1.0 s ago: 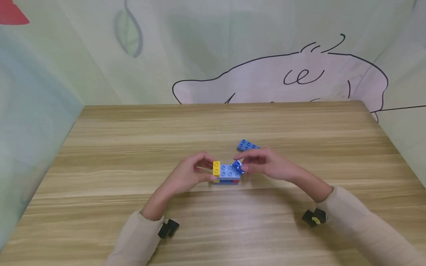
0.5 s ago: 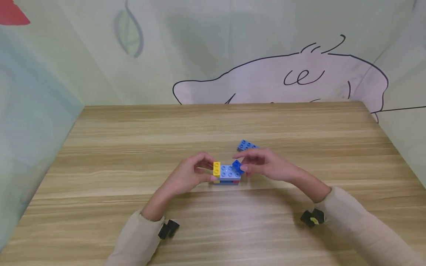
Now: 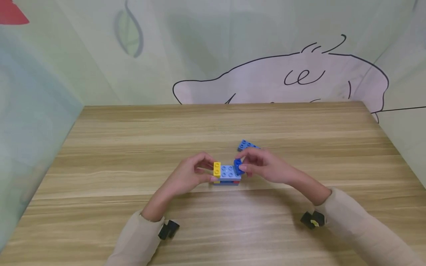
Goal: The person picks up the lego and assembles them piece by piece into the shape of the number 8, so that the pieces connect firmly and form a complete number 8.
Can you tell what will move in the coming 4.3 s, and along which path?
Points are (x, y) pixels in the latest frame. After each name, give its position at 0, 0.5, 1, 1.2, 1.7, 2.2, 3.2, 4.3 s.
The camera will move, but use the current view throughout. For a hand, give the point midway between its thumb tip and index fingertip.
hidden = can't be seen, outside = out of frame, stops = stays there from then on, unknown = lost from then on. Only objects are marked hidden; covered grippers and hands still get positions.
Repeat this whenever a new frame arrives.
blue 2x4 lego brick: (248, 146) (248, 146) (248, 146) (248, 146) (248, 146) (248, 146) (250, 149) (234, 156)
right hand: (229, 164) (230, 168) (229, 169) (230, 169) (230, 169) (230, 168) (246, 150) (236, 157)

